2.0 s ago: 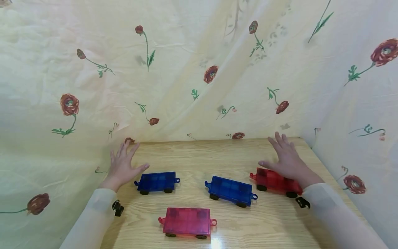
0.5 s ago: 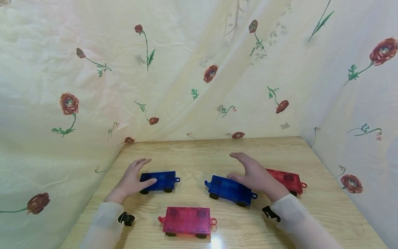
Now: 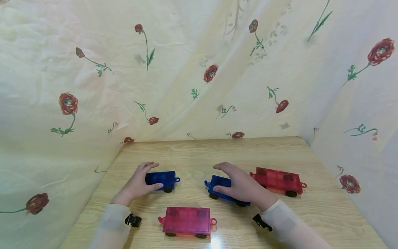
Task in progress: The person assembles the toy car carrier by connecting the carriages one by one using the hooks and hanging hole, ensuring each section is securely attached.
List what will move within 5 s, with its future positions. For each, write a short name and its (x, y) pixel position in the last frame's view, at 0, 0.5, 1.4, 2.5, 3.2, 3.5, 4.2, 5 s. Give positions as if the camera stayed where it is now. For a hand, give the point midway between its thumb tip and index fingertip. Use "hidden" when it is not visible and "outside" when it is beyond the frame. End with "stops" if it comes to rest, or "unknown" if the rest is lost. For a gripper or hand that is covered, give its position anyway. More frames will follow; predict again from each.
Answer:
blue toy carriage: (157, 182) (157, 181) (158, 181) (155, 182) (153, 179) (150, 178) (146, 177) (146, 176)
pinkish-red toy carriage: (187, 221) (187, 221) (187, 221) (187, 220) (187, 217) (184, 213) (182, 199) (184, 188)
left hand: (167, 174) (170, 179) (170, 182) (167, 183) (164, 180) (161, 179) (157, 178) (156, 177)
right hand: (220, 178) (210, 190) (200, 217) (202, 225) (201, 220) (198, 215) (196, 202) (197, 191)

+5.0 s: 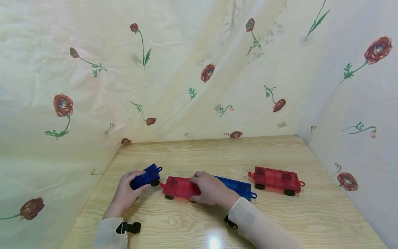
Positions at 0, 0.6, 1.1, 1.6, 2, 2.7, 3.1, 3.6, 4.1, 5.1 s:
blue toy carriage: (144, 178) (146, 181) (147, 181) (147, 181) (147, 182) (146, 182) (146, 183) (144, 186) (138, 188) (133, 189)
left hand: (154, 178) (157, 182) (158, 183) (159, 183) (158, 183) (157, 184) (157, 185) (155, 188) (151, 190) (153, 175)
right hand: (196, 191) (198, 188) (198, 187) (197, 187) (198, 187) (198, 188) (198, 187) (199, 187) (200, 186) (228, 180)

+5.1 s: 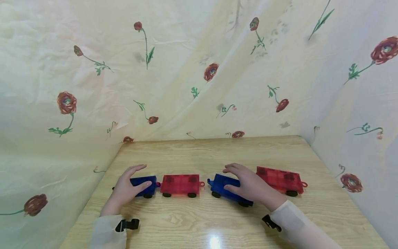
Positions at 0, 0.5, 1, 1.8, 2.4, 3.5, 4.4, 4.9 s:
left hand: (155, 174) (185, 177) (194, 185) (193, 185) (193, 187) (191, 187) (195, 190) (196, 191)
right hand: (230, 180) (237, 186) (237, 189) (237, 189) (237, 189) (235, 193) stops

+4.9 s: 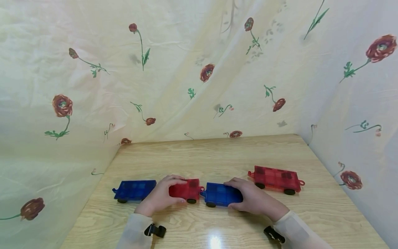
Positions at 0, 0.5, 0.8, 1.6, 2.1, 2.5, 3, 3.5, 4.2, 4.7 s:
blue toy carriage: (136, 190) (136, 190) (136, 190) (136, 190) (136, 190) (130, 191) (126, 191) (121, 191) stops
pinkish-red toy carriage: (181, 190) (180, 189) (180, 190) (180, 191) (179, 191) (176, 191) (171, 191) (166, 191) (163, 190) (162, 190)
blue toy carriage: (226, 195) (226, 196) (227, 195) (227, 195) (226, 195) (222, 195) (217, 194) (211, 193) (207, 193) (207, 193)
left hand: (194, 191) (194, 192) (193, 192) (193, 193) (192, 193) (189, 193) (185, 191) (182, 190) (179, 185) (186, 183)
right hand: (231, 195) (230, 195) (231, 195) (232, 195) (232, 194) (244, 183) (266, 173) (272, 173) (271, 178) (270, 180)

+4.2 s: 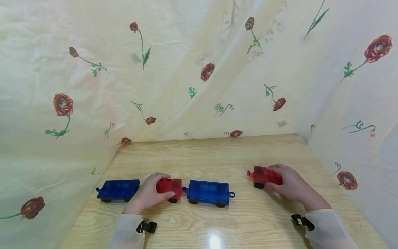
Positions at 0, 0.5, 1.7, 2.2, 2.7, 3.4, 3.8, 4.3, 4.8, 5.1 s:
pinkish-red toy carriage: (164, 190) (162, 190) (162, 190) (159, 190) (157, 191) stops
blue toy carriage: (208, 192) (207, 192) (208, 193) (205, 193) (203, 193) stops
red toy carriage: (275, 179) (273, 181) (264, 185) (261, 185) (258, 187) (255, 190) (253, 192) (250, 194) stops
left hand: (179, 185) (187, 182) (218, 192) (216, 193) (214, 194) stops
right hand: (271, 177) (270, 179) (261, 183) (258, 184) (256, 185) (253, 188) (250, 190) (248, 192) stops

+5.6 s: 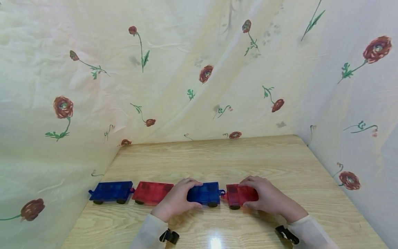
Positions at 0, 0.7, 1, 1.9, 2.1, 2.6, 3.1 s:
blue toy carriage: (111, 192) (111, 192) (111, 192) (111, 192) (111, 192) (117, 192) (124, 192)
pinkish-red toy carriage: (153, 193) (153, 193) (153, 193) (153, 193) (153, 193) (159, 193) (166, 194)
blue toy carriage: (199, 194) (201, 194) (199, 194) (200, 195) (200, 194) (205, 194) (214, 194)
red toy carriage: (248, 196) (248, 196) (249, 195) (250, 194) (250, 194) (255, 194) (264, 193)
left hand: (210, 195) (210, 196) (210, 195) (210, 195) (211, 195) (202, 194) (180, 193)
right hand: (246, 196) (247, 195) (247, 195) (248, 194) (248, 193) (254, 194) (262, 193)

